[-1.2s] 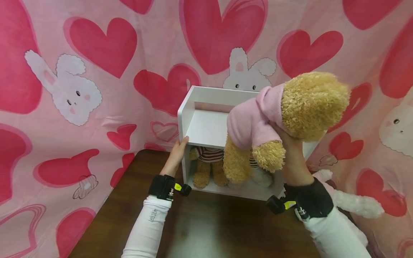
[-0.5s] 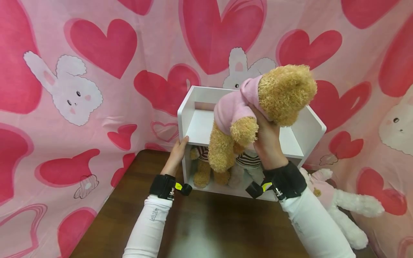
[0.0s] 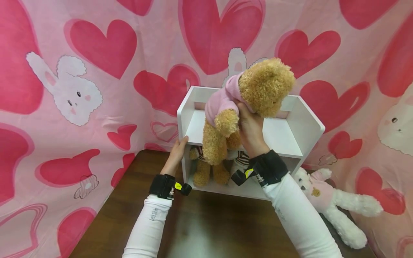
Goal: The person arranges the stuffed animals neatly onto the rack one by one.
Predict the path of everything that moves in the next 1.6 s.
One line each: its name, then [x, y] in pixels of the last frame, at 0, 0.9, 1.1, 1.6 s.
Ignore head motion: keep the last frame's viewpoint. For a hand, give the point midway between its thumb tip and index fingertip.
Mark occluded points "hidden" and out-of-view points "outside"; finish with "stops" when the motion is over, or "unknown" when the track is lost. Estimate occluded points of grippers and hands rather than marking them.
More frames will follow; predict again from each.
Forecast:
tan teddy bear in pink hoodie: [230, 105] [223, 98] [222, 98] [218, 99]
right hand: [240, 96] [234, 88] [231, 84] [229, 84]

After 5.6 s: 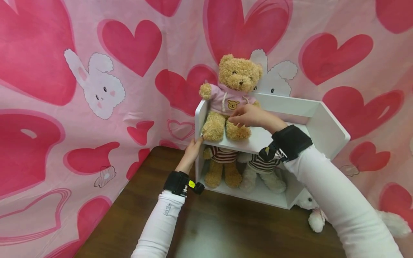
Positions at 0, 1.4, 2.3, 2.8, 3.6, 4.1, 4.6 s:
right hand: [231, 120] [238, 164] [249, 178] [257, 185] [278, 189] [291, 191] [302, 194]

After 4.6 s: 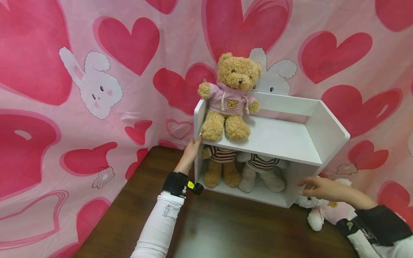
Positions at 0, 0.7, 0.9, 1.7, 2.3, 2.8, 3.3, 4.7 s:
white teddy bear in pink shirt: [335, 209] [335, 209] [335, 209] [335, 209] [335, 209] [335, 209] [334, 205] [331, 200]
right hand: [302, 193] [319, 196] [323, 195] [331, 195] [333, 199] [331, 200] [328, 201] [321, 198]

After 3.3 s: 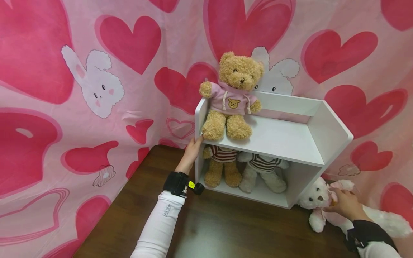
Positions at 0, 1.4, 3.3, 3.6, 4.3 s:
white teddy bear in pink shirt: [336, 207] [334, 203] [338, 209] [340, 211] [345, 215]

